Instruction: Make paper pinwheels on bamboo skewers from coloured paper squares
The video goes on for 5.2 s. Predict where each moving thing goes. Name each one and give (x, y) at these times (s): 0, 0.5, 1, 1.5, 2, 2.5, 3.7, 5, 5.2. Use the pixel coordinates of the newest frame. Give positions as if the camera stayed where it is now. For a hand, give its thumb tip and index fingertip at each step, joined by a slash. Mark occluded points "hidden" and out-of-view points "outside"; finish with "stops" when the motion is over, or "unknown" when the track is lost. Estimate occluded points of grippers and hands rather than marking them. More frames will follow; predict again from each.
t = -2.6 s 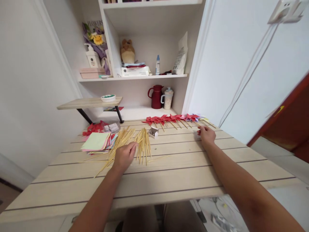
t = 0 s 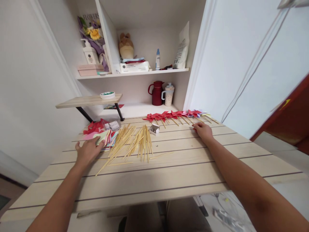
pale green paper square: (100, 137) (100, 136) (100, 137) (97, 136) (107, 120) (117, 123) (163, 127) (164, 132) (163, 134)
left hand: (103, 141)/(100, 139) (101, 139)/(99, 139) (106, 143)/(102, 138) (96, 139)/(99, 139) (102, 124)/(106, 121) (113, 123)/(112, 129) (154, 132)/(152, 121) (161, 139)/(159, 151) (162, 139)/(163, 146)
right hand: (193, 126)/(192, 127) (193, 126)/(193, 128) (193, 126)/(192, 128) (193, 126)/(192, 128) (174, 117)/(173, 119) (149, 135)/(149, 137) (165, 122)/(166, 119) (167, 122)/(165, 121) (165, 123)/(163, 122)

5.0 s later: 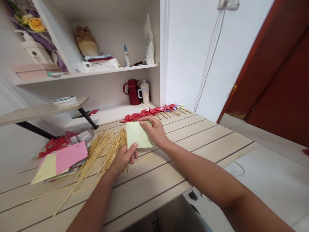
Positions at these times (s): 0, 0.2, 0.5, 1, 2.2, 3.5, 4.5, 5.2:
pale green paper square: (138, 135) (137, 137) (138, 136) (137, 143) (125, 136) (122, 132) (123, 133) (130, 133)
left hand: (137, 143)/(138, 157) (138, 143)/(141, 150) (127, 137)/(136, 134) (136, 142)/(138, 139) (124, 135)/(124, 130) (122, 135)/(126, 136) (128, 136)/(128, 135) (129, 138)/(130, 138)
right hand: (140, 123)/(139, 122) (139, 125)/(137, 124) (140, 123)/(138, 122) (136, 129)/(134, 128) (131, 136)/(129, 124) (127, 139)/(131, 142) (129, 138)/(136, 141) (136, 128)/(137, 113)

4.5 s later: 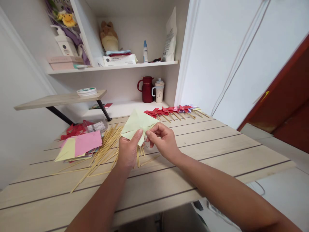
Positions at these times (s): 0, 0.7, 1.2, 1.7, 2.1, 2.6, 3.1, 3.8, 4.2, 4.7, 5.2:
pale green paper square: (139, 126) (145, 128) (149, 129) (150, 131) (148, 128) (154, 117) (150, 119) (148, 123) (151, 122) (155, 117) (157, 116)
left hand: (143, 130)/(143, 130) (143, 133)/(144, 133) (147, 136)/(150, 135) (148, 136)/(153, 135) (146, 136)/(148, 138) (143, 131)/(141, 129) (139, 128)/(135, 126) (124, 130)/(125, 130) (123, 139)/(121, 137) stops
right hand: (145, 132)/(151, 136) (152, 124)/(154, 109) (150, 133)/(149, 124) (149, 135)/(149, 131) (147, 133)/(151, 132) (155, 116)/(154, 114) (152, 120)/(151, 116) (150, 125)/(149, 122) (152, 122)/(152, 120) (156, 118)/(157, 115) (157, 116)/(158, 114)

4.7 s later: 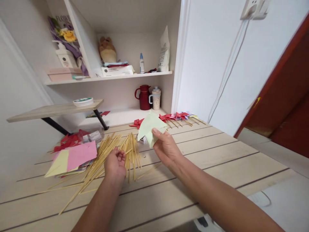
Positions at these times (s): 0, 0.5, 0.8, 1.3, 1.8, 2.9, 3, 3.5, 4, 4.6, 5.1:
pale green paper square: (151, 127) (153, 126) (148, 130) (146, 133) (144, 133) (126, 134) (125, 135) (130, 133) (134, 133) stops
left hand: (120, 151)/(117, 148) (120, 150)/(118, 149) (122, 138)/(120, 138) (143, 143)/(141, 136) (143, 142)/(138, 140) (128, 137)/(126, 139) (128, 137)/(127, 140) (132, 138)/(131, 139) (136, 140)/(133, 139) (138, 140)/(136, 138) (138, 140)/(135, 137)
right hand: (152, 128)/(153, 125) (153, 127)/(154, 124) (149, 130)/(151, 125) (147, 133)/(149, 128) (146, 135)/(147, 131) (142, 141)/(147, 141) (140, 145)/(140, 144) (139, 147)/(138, 147) (140, 142)/(143, 146) (142, 140)/(147, 144) (140, 143)/(145, 146)

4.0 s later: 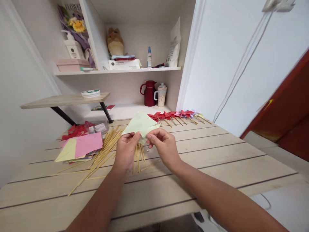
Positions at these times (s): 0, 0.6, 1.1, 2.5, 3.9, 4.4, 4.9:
pale green paper square: (141, 126) (143, 126) (142, 127) (150, 132) (137, 126) (140, 124) (141, 125)
left hand: (143, 132)/(139, 132) (144, 133)/(142, 131) (144, 133)/(141, 130) (151, 137)/(148, 134) (138, 130)/(137, 126) (142, 131)/(141, 130) (143, 132)/(141, 132)
right hand: (146, 135)/(148, 139) (148, 133)/(153, 138) (147, 136)/(151, 140) (151, 135)/(152, 132) (145, 142)/(141, 139) (148, 136)/(149, 138) (149, 135)/(151, 138)

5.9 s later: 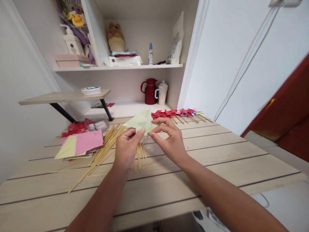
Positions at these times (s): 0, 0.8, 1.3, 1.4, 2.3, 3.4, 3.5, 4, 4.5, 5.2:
pale green paper square: (143, 122) (152, 128) (153, 128) (153, 129) (153, 126) (134, 124) (135, 125) (141, 126) (144, 125) (148, 125)
left hand: (146, 129)/(144, 133) (150, 135)/(150, 139) (147, 134)/(147, 139) (148, 134)/(147, 138) (151, 132)/(147, 131) (131, 125)/(129, 124) (132, 126)/(131, 125) (139, 127)/(138, 127) (143, 128)/(141, 128) (147, 130)/(144, 129)
right hand: (150, 132)/(152, 135) (150, 135)/(150, 123) (149, 133)/(156, 136) (150, 133)/(157, 136) (151, 129)/(152, 127) (150, 137)/(143, 133) (151, 136)/(143, 135) (145, 138)/(143, 138) (148, 133)/(150, 138) (151, 131)/(155, 139)

